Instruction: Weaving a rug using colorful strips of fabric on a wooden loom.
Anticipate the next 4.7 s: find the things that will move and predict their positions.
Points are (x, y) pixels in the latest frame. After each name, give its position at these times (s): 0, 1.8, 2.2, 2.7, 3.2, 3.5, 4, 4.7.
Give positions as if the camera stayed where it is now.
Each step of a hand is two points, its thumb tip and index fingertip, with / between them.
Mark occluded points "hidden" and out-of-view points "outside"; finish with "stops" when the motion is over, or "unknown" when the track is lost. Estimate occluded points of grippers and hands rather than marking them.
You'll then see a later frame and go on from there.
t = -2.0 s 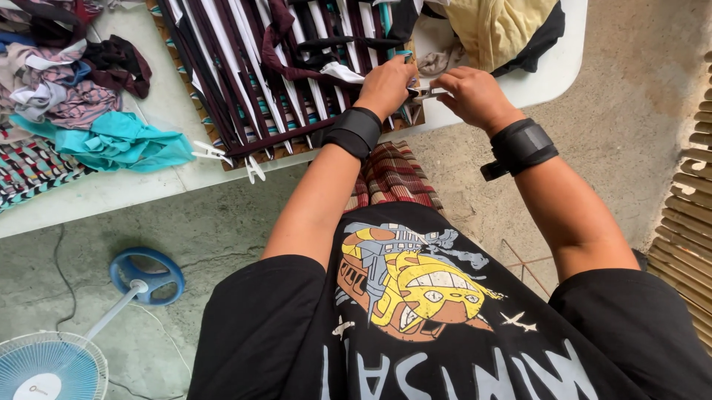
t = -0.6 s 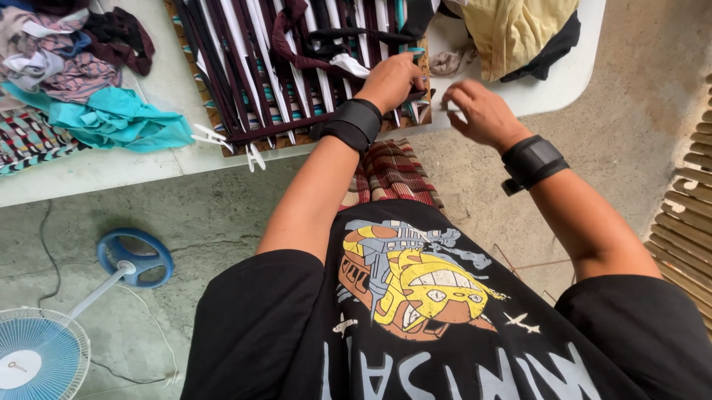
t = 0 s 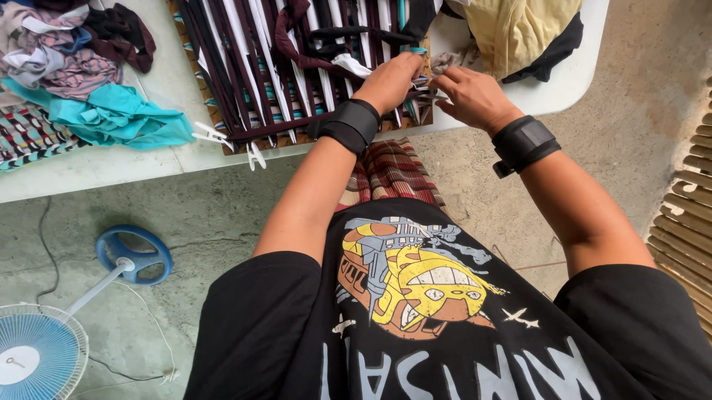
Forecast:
white clothespin: (429, 96) (524, 86) stops
long maroon, black and white fabric strip: (317, 48) (387, 68) (418, 86) (373, 51) (341, 78) (340, 88) (322, 100) (304, 80)
left hand: (408, 78)/(414, 73) (364, 18)/(368, 4) (387, 88)/(387, 75) (300, 116)/(289, 115) (318, 113)/(315, 116) (319, 117)/(316, 120) (301, 115)/(305, 92) (305, 109)/(308, 103)
right hand: (438, 101)/(434, 84) (462, 11)/(465, 19) (481, 12)/(471, 4) (379, 75)/(376, 73) (335, 104)/(340, 102) (344, 100)/(350, 97) (328, 120)/(333, 119) (327, 121)/(322, 99)

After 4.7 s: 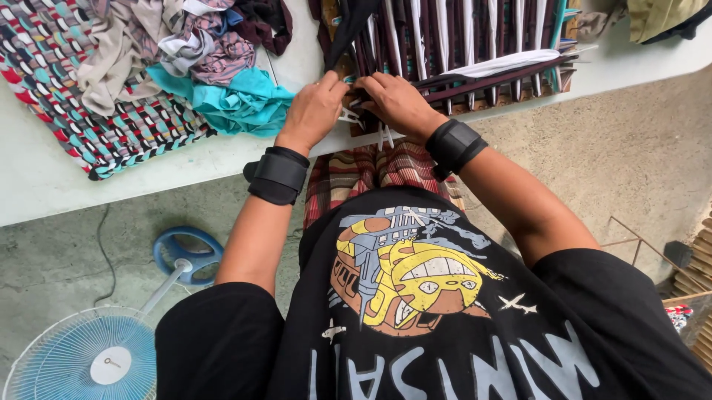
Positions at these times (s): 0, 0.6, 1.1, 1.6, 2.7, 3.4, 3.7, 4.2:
long maroon, black and white fabric strip: (339, 67) (373, 86) (379, 81) (373, 89) (364, 88) (331, 69) (331, 70) (317, 78)
left hand: (341, 96)/(344, 89) (333, 96)/(331, 91) (335, 99)/(334, 92) (340, 94)/(329, 99) (336, 94)/(333, 97) (334, 88)/(328, 95) (331, 88)/(325, 94) (325, 94)/(322, 89)
right hand: (364, 107)/(358, 85) (491, 74)/(492, 60) (498, 44)/(499, 39) (462, 81)/(466, 73) (429, 85)/(420, 68) (362, 101)/(358, 93) stops

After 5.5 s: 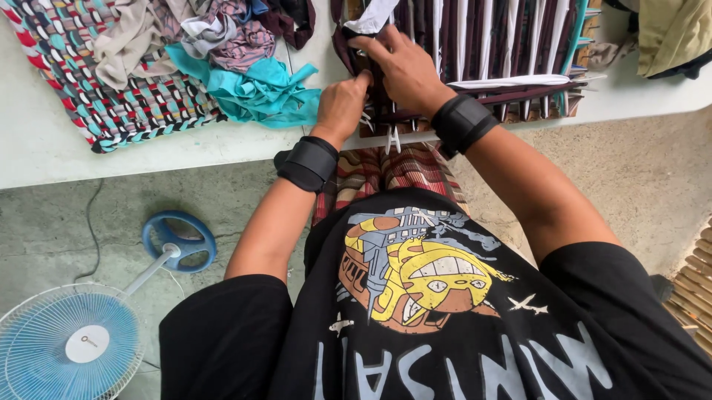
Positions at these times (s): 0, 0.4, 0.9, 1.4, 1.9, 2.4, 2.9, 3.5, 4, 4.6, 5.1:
white clothespin: (366, 118) (366, 118) (366, 118) (366, 118) (362, 120) (356, 118) (349, 97) (252, 127) stops
long maroon, black and white fabric strip: (356, 56) (361, 61) (409, 70) (400, 79) (459, 82) (463, 81) (462, 80) (463, 76) (451, 80) (482, 45) (464, 37)
left hand: (363, 89)/(365, 84) (365, 91)/(369, 87) (363, 98)/(354, 84) (365, 101)/(357, 91) (369, 98)/(360, 90) (347, 123)/(349, 106) (342, 103)/(335, 95) (343, 107)/(347, 84) (354, 87)/(358, 79) (287, 6)/outside (352, 91)/(345, 80)
right hand: (378, 75)/(359, 49) (350, 55)/(348, 52) (444, 45)/(441, 44) (409, 85)/(401, 68) (393, 109)/(383, 96) (402, 102)/(382, 95) (397, 100)/(379, 95) (398, 105)/(384, 85) (485, 76)/(483, 68) (617, 24)/outside (587, 2)/outside

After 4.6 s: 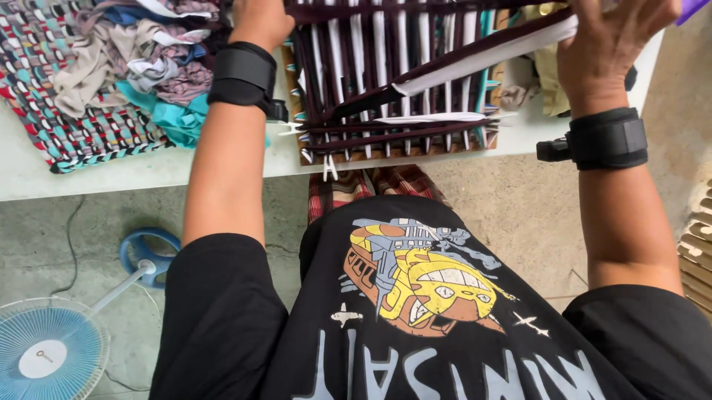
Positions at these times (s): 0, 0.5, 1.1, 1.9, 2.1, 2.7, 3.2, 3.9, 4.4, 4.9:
long maroon, black and white fabric strip: (467, 56) (450, 47) (421, 61) (416, 87) (423, 89) (444, 97) (453, 95) (458, 97) (461, 84) (449, 86)
left hand: (285, 15)/(277, 2) (344, 97)/(338, 86) (353, 79)/(358, 84) (372, 102)/(374, 91) (372, 102)/(370, 89) (422, 101)/(427, 81) (439, 109)/(446, 82) (442, 109)/(439, 98) (434, 92)/(437, 95) (429, 85)/(431, 86)
right hand: (589, 38)/(578, 2) (561, 17)/(549, 1) (389, 102)/(383, 81) (448, 96)/(456, 90) (461, 96)/(474, 91) (456, 99)/(468, 100) (462, 97)/(476, 97) (472, 103)/(477, 98) (459, 103)/(461, 98) (446, 95)/(456, 90)

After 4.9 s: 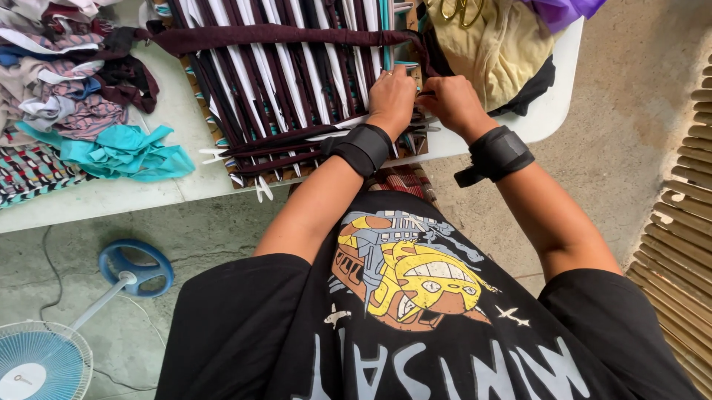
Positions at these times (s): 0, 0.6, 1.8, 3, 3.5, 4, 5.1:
white clothespin: (428, 123) (428, 123) (428, 123) (444, 85) (438, 51) (423, 51) (436, 90)
long maroon, black and white fabric strip: (423, 89) (428, 70) (430, 82) (428, 73) (423, 76) (414, 59) (414, 57)
left hand: (403, 88)/(405, 90) (419, 92)/(419, 80) (408, 82)/(420, 76) (408, 78)/(417, 70) (406, 76)/(419, 65) (405, 82)/(406, 81) (406, 84)/(405, 80)
right hand: (420, 99)/(430, 94) (432, 94)/(422, 93) (451, 95)/(454, 89) (460, 83)/(463, 82) (440, 61)/(450, 55) (441, 58)/(445, 40) (438, 111)/(443, 109)

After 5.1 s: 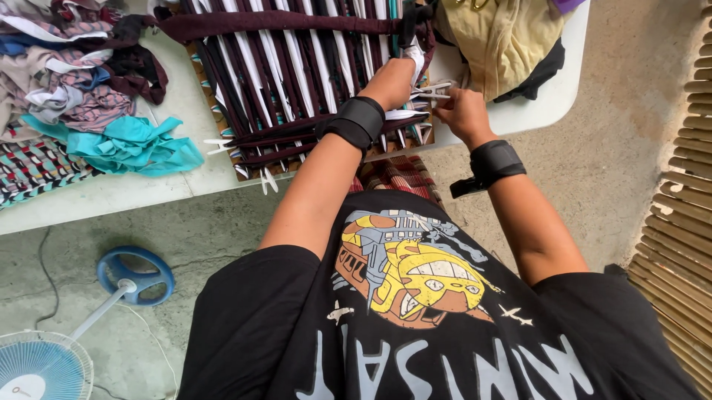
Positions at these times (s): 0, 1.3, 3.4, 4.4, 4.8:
white clothespin: (435, 91) (459, 112) stops
long maroon, black and white fabric strip: (413, 58) (314, 91) (378, 74) (375, 90) (357, 102)
purple plastic bag: (568, 4) outside (538, 22) stops
left hand: (404, 85)/(404, 81) (300, 81)/(296, 65) (194, 29)/(177, 26) (352, 113)/(350, 109) (329, 122)/(322, 120)
right hand: (436, 112)/(441, 110) outside (422, 102)/(423, 95) (432, 104)/(429, 95) (376, 114)/(369, 104)

